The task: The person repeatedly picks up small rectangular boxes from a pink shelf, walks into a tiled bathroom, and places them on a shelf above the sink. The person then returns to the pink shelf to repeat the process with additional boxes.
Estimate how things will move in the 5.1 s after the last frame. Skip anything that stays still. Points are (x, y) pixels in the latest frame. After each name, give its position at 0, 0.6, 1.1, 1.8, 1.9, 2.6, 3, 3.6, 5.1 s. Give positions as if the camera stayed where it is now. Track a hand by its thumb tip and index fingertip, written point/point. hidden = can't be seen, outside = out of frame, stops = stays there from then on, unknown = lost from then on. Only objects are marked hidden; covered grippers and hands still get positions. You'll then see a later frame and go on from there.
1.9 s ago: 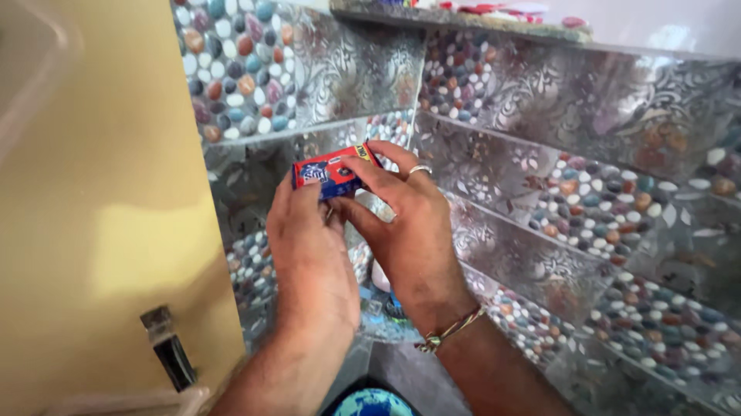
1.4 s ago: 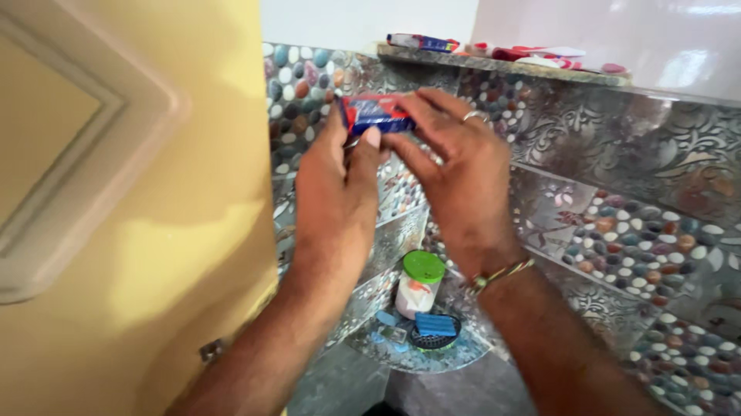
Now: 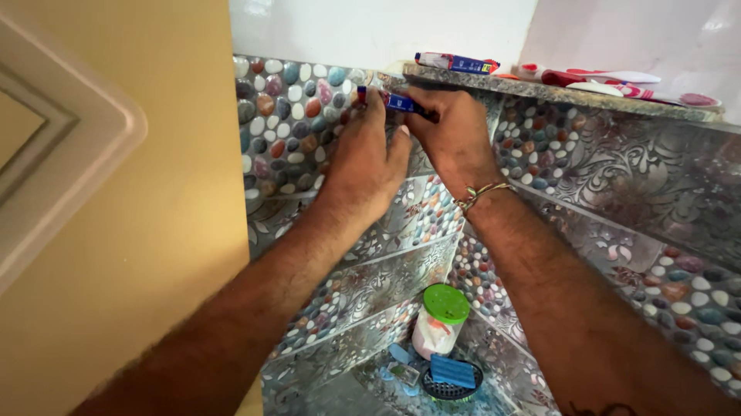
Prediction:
red and blue soap bar packet: (393, 101) (403, 73) (367, 47) (427, 44) (430, 44) (437, 57) (451, 60) (461, 62) (421, 50)
left hand: (403, 130)/(368, 89) (380, 122)/(353, 53) (386, 98)/(364, 6) (436, 99)/(395, 51) (437, 98)/(397, 50) (450, 78)/(427, 76) (467, 75)/(420, 54) (476, 84)/(441, 51) (423, 96)/(375, 64)
right hand: (406, 117)/(403, 87) (422, 105)/(428, 72) (417, 84)/(421, 46) (456, 66)/(448, 46) (454, 63)/(449, 45) (475, 49)/(471, 67) (473, 53)/(476, 72) (479, 62)/(479, 64) (429, 38)/(436, 32)

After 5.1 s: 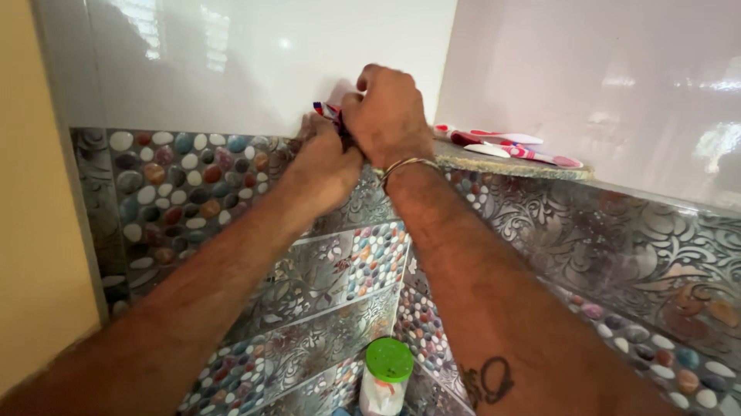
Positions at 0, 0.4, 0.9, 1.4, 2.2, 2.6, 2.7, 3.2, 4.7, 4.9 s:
red and blue soap bar packet: (332, 112) (350, 104) (352, 95) (302, 112) (302, 112) hidden hidden hidden hidden hidden
left hand: (354, 150)/(307, 120) (322, 128)/(328, 77) (338, 131)/(345, 120) (362, 163)/(381, 101) (397, 218)/(406, 146) (380, 318)/(383, 242) (377, 348)/(381, 273) outside unknown
right hand: (353, 96)/(362, 90) (362, 124)/(376, 97) (356, 164)/(384, 100) (366, 191)/(397, 115) (373, 256)/(421, 159) (364, 332)/(389, 259) (358, 371)/(380, 292) outside unknown

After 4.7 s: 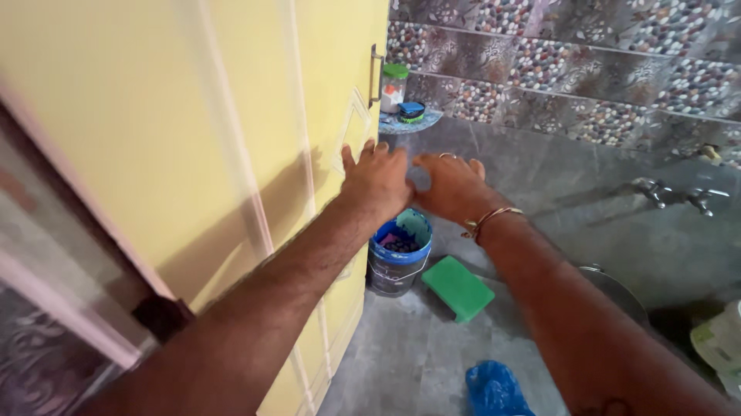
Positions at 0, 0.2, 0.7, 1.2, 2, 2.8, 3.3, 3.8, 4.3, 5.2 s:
left hand: (405, 185)/(399, 160) (398, 202)/(389, 174) (327, 232)/(333, 202) (347, 370)/(349, 336) outside outside outside outside outside outside
right hand: (408, 190)/(415, 161) (408, 211)/(414, 175) (411, 251)/(414, 216) outside/(418, 388) outside outside outside outside outside outside

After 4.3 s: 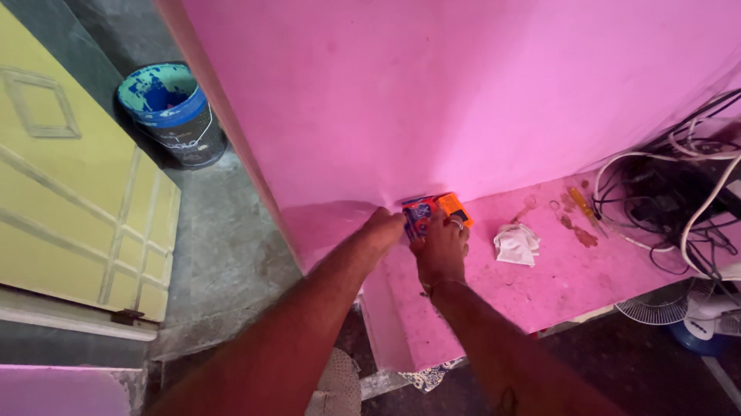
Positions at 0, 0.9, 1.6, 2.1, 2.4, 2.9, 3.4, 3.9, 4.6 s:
red and blue soap bar packet: (421, 216) (355, 248) (175, 278) (74, 247) outside outside outside outside outside
left hand: (402, 214)/(396, 223) (343, 240)/(348, 243) (169, 254)/(214, 253) (50, 250)/(70, 240) outside/(5, 206) outside outside outside outside
right hand: (417, 245)/(440, 210) (372, 270)/(381, 226) (204, 278)/(196, 251) (82, 250)/(81, 206) (10, 229)/(27, 185) outside outside outside outside

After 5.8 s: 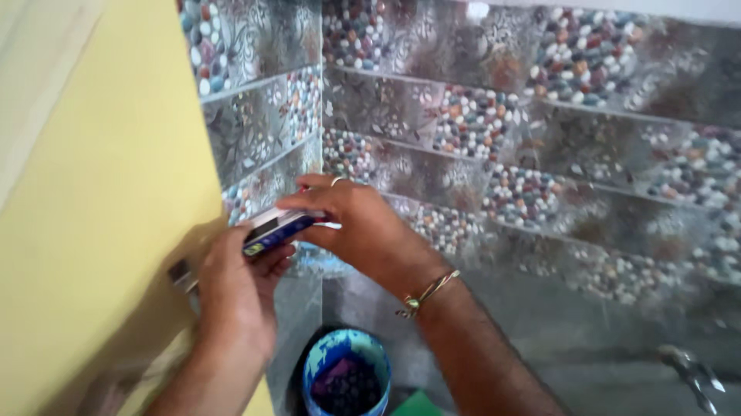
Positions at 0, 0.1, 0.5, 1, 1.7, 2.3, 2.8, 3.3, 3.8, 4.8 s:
red and blue soap bar packet: (278, 229) (274, 211) (296, 93) outside outside outside outside outside outside outside
left hand: (241, 222)/(257, 220) (223, 207)/(265, 208) (262, 112)/(265, 122) outside outside outside outside outside outside outside
right hand: (300, 234)/(281, 199) (301, 215)/(285, 186) (318, 95)/(310, 95) outside outside outside outside outside outside outside

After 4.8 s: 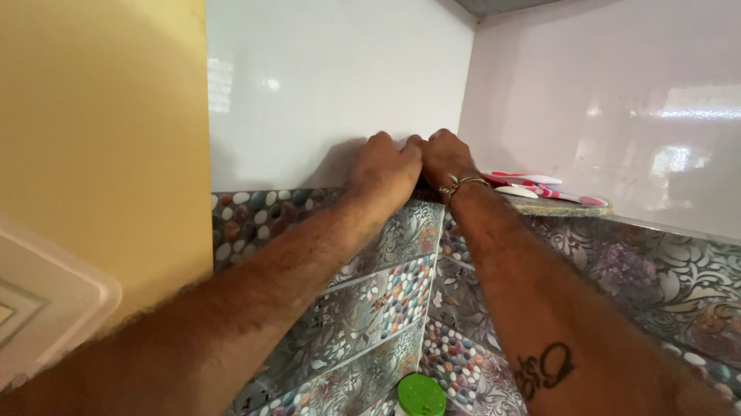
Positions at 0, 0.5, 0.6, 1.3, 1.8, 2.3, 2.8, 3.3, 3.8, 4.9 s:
left hand: (411, 150)/(395, 159) (427, 141)/(421, 156) (427, 141)/(422, 156) (430, 144)/(421, 154) (423, 130)/(417, 139) (425, 131)/(419, 136) (430, 148)/(403, 162) (436, 141)/(385, 138) (434, 135)/(382, 137) (473, 189)/(438, 156)
right hand: (415, 140)/(429, 150) (427, 146)/(419, 159) (428, 148)/(419, 161) (425, 136)/(424, 149) (419, 145)/(431, 142) (419, 145)/(426, 143) (420, 127)/(433, 143) (423, 117)/(434, 134) (411, 122)/(422, 136) (461, 232)/(481, 189)

